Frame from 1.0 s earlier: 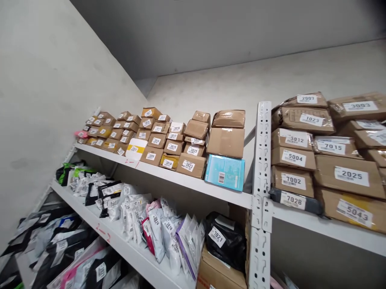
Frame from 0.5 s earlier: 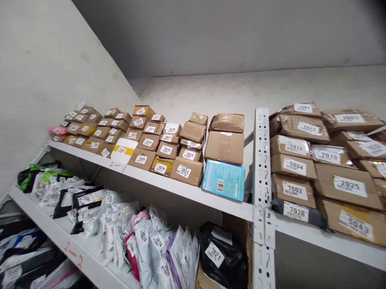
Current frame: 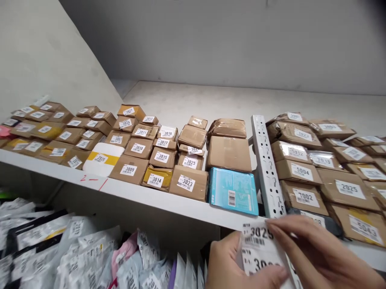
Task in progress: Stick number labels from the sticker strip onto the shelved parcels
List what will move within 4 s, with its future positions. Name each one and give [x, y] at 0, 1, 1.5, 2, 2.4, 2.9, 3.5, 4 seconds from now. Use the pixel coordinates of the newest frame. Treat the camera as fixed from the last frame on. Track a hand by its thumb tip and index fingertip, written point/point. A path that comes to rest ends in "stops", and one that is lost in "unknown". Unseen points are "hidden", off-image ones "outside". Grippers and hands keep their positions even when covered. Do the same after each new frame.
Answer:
strip of number stickers: [262, 263] [166, 185] [165, 188] [168, 193] [173, 194] [186, 186] [177, 185] [172, 188]
number label 3029: [257, 234] [193, 136] stops
number label 3030: [262, 263] [173, 136] [175, 138] [178, 155] [184, 156] [190, 130] [194, 121] [194, 121]
number label 3031: hidden [172, 147] [174, 149] [176, 169] [182, 167] [186, 149] [181, 155] [178, 157]
number label 3032: hidden [171, 158] [172, 159] [173, 182] [178, 180] [188, 159] [180, 166] [176, 169]
number label 3033: hidden [169, 170] [170, 172] [169, 198] [174, 196] [187, 171] [178, 179] [173, 183]
left hand: [280, 269]/[266, 253] [173, 141]/[170, 143] [174, 143]/[172, 144] [177, 160]/[176, 164] [184, 156]/[182, 164] [188, 157]/[184, 162] [181, 163]/[177, 170] [175, 165]/[175, 173]

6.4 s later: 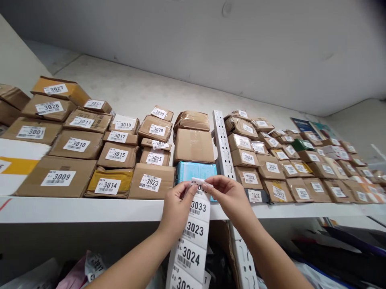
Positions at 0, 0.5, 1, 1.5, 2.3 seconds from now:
strip of number stickers: [193, 237] [192, 233] [202, 226] [188, 221] [200, 217]
number label 3032: [200, 189] [189, 185] [195, 146] stops
number label 3033: [198, 209] [191, 202] [201, 190] [187, 172] [192, 139]
left hand: [199, 184]/[200, 186] [192, 180]/[191, 181] [199, 189]/[189, 201] [183, 170]/[186, 179] [195, 174]/[192, 179]
right hand: [202, 184]/[204, 184] [194, 180]/[195, 177] [199, 143]/[200, 144] [189, 148]/[189, 147] [197, 136]/[197, 138]

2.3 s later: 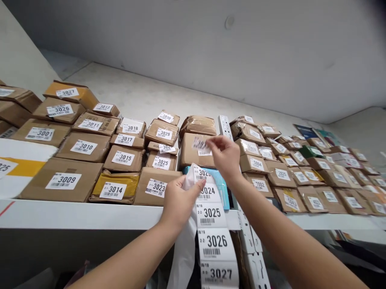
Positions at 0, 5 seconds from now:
left hand: [206, 180]/[201, 185] outside

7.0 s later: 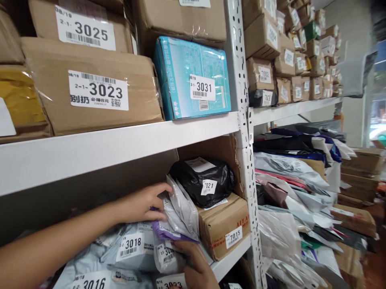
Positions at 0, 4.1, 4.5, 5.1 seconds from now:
strip of number stickers: [172, 283] hidden hidden [165, 258]
purple-edged mailer bag: [170, 233] [153, 246] [153, 246] hidden
white plastic mailer bag: [183, 207] [170, 216] [163, 220] hidden
left hand: [165, 217]/[164, 216] [154, 214]/[156, 202] [155, 234]/[158, 237] [165, 232]/[157, 230]

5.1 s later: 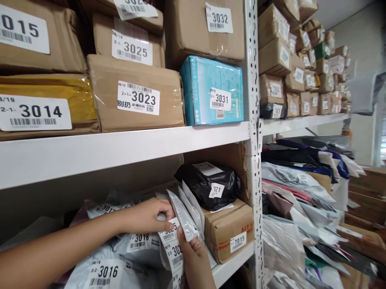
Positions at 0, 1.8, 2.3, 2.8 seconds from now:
strip of number stickers: [174, 253] [192, 254] [192, 251] [193, 247]
left hand: [174, 228]/[167, 226] [187, 228]/[179, 230] [187, 225]/[190, 212] [180, 220]/[182, 229]
right hand: [177, 227]/[170, 233] [194, 233]/[196, 255] unknown

